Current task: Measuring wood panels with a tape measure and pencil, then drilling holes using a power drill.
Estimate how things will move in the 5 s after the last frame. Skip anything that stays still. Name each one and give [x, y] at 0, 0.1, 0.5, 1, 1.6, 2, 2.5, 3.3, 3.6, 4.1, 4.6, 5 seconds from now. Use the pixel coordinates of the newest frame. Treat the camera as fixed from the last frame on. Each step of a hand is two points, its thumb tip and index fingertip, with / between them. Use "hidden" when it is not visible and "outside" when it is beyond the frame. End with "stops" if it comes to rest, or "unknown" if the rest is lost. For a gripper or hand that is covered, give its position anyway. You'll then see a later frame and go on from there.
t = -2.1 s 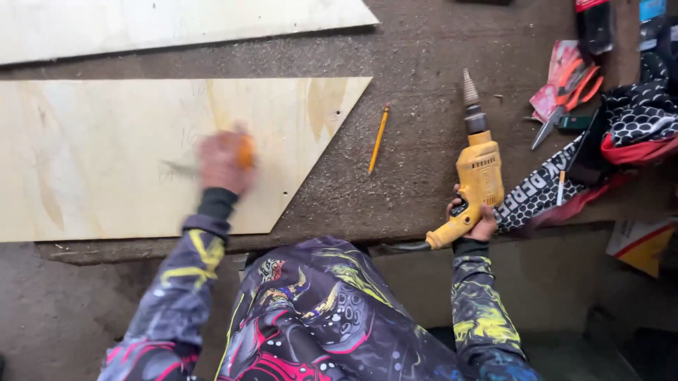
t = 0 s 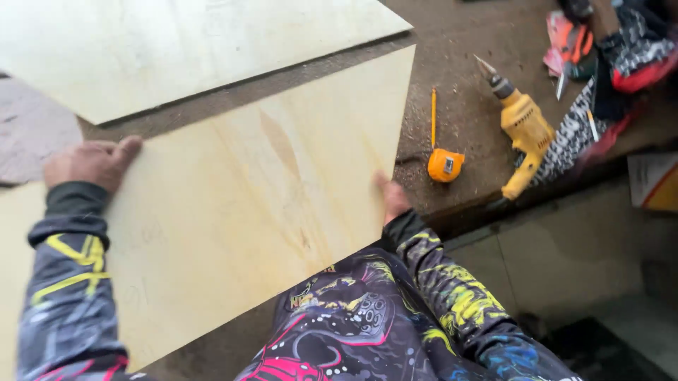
yellowish trapezoid plywood panel: [196, 228] [182, 223] [308, 181] stops
orange tape measure: [445, 165] [445, 165] [443, 164] [443, 204] [434, 168] [409, 186] [394, 191] [393, 185] [392, 186] [391, 188] [402, 239] [362, 286]
yellow pencil: [433, 117] [433, 117] [433, 117] [433, 117] [420, 117] [426, 63] [397, 62] [397, 82] [398, 83] [400, 82] [412, 79] [382, 147]
left hand: [135, 138]/[119, 158] [158, 140]/[142, 163] [280, 166]/[274, 147] [443, 188]/[444, 191] [431, 140]/[417, 126] [406, 166]/[407, 172] [370, 165]/[373, 188] [373, 163]/[370, 184] [372, 164]/[371, 185] [370, 166]/[370, 186] [386, 211]/[394, 215] [355, 252]/[363, 256]
right hand: [394, 175]/[387, 164] [365, 185]/[361, 184] [414, 187]/[430, 155] [457, 108]/[452, 118] [426, 133]/[418, 133] [423, 93]/[423, 89] [401, 89]/[405, 84] [389, 115]/[389, 111] [391, 116]/[389, 111] [390, 114]/[389, 111] [389, 114]/[391, 109] [368, 179]/[370, 172]

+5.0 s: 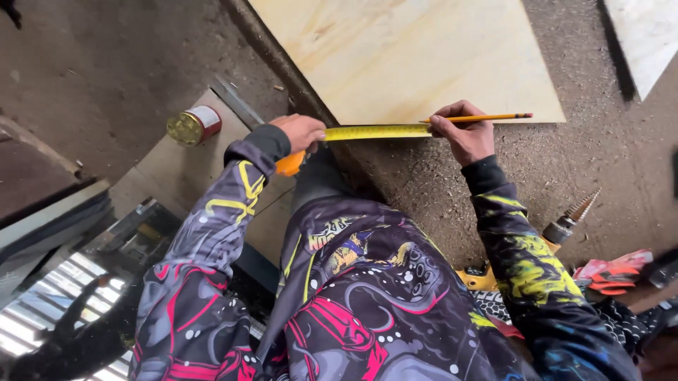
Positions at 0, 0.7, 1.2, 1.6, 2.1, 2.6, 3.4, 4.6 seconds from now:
orange tape measure: [290, 160] [292, 152] [297, 156] [299, 155] [298, 154] [297, 155] outside outside
yellow pencil: [477, 119] [471, 101] [459, 114] [448, 119] [442, 124] [441, 123] [419, 165] [383, 160]
left hand: [324, 134]/[322, 146] [331, 130]/[329, 144] [331, 132]/[330, 144] [330, 132]/[328, 143] [331, 132]/[329, 143] [331, 132]/[328, 144] [341, 26]/[310, 14] [399, 11]/outside
right hand: [426, 117]/[434, 115] [419, 102]/[429, 102] [408, 123]/[416, 119] [406, 122]/[410, 114] [399, 126]/[404, 121] [401, 123]/[404, 117] [396, 130]/[399, 134] [380, 126]/[384, 128]

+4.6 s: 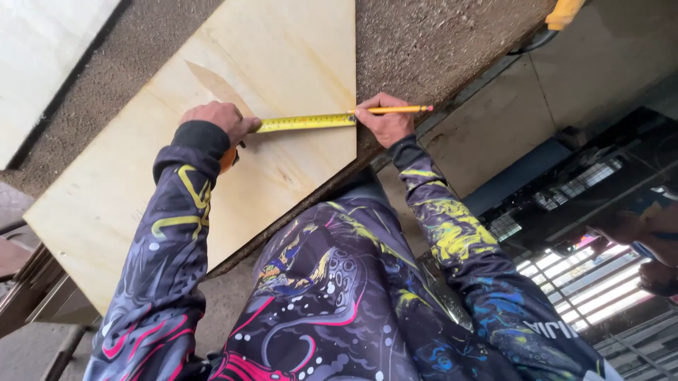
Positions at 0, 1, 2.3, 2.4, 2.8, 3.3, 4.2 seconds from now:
orange tape measure: [226, 157] [206, 61] [190, 31] [192, 26] [215, 129] [179, 149] [179, 149]
yellow pencil: [391, 110] outside outside outside outside [402, 18] [402, 18]
yellow power drill: [565, 13] [565, 13] [565, 13] [565, 13] [565, 13] outside outside
left hand: [261, 120]/[239, 135] outside/[223, 29] outside/[206, 6] outside/[211, 9] [235, 68]/[218, 64] [264, 68]/[233, 42] outside
right hand: [357, 112]/[360, 107] outside outside outside [389, 6]/[395, 17] outside [656, 12]/outside

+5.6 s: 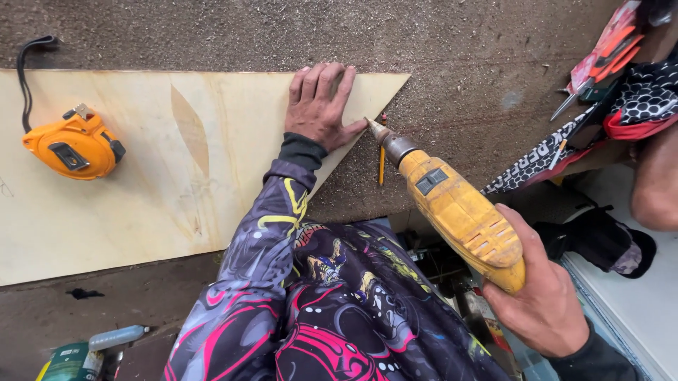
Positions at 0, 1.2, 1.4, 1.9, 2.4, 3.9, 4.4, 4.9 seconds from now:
yellow power drill: [456, 210] [433, 212] [436, 215] [434, 208] [423, 201] [340, 313] [336, 309] [314, 316]
left hand: [364, 121]/[350, 69] [345, 97]/[346, 65] [339, 97]/[348, 66] [334, 101]/[349, 62] [340, 101]/[348, 64] [299, 205]/[272, 159] [298, 202]/[273, 158] [272, 208]/[275, 162]
right hand: [485, 284]/[503, 209] [466, 286]/[479, 202] [477, 288]/[483, 202] [459, 296]/[474, 191] [458, 288]/[461, 190] [355, 371]/[378, 305] [354, 372]/[375, 306] outside/[348, 306]

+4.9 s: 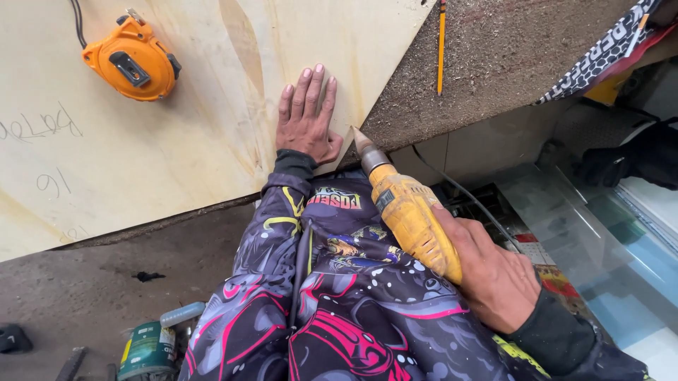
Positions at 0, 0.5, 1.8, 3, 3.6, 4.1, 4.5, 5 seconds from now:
yellowish trapezoid plywood panel: [106, 122] [106, 122] [106, 122] [106, 122] [106, 128] [119, 112] [128, 124] outside
orange tape measure: [132, 64] [132, 64] [132, 64] [494, 62] [525, 67] hidden hidden hidden
yellow power drill: [410, 215] [414, 205] [412, 192] [585, 10] [603, 49] stops
left hand: [331, 136]/[332, 79] [329, 129]/[331, 78] [323, 121]/[328, 73] [450, 82]/[479, 40] [297, 129]/[245, 146] [242, 153]/[245, 164] [171, 195]/[175, 176] [75, 265]/[78, 281]
right hand: [438, 285]/[439, 208] [464, 285]/[441, 196] [475, 253]/[436, 174] [552, 46]/[548, 34] [500, 40]/[518, 12] [335, 10]/outside outside [184, 278]/[86, 294]

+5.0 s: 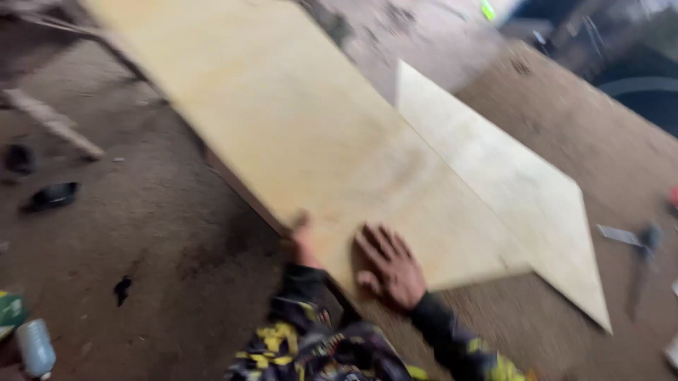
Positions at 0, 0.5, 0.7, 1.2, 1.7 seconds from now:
yellowish trapezoid plywood panel: [297, 132] [247, 155] [245, 169] [197, 171] [74, 171]
left hand: [317, 230]/[305, 232] [271, 222]/[267, 228] [264, 243]/[241, 264] [219, 234]/[208, 231] [36, 144]/[9, 135]
right hand: [365, 273]/[369, 232] [385, 245]/[387, 236] [403, 237]/[413, 243] [402, 235]/[406, 236] [376, 192]/[378, 194]

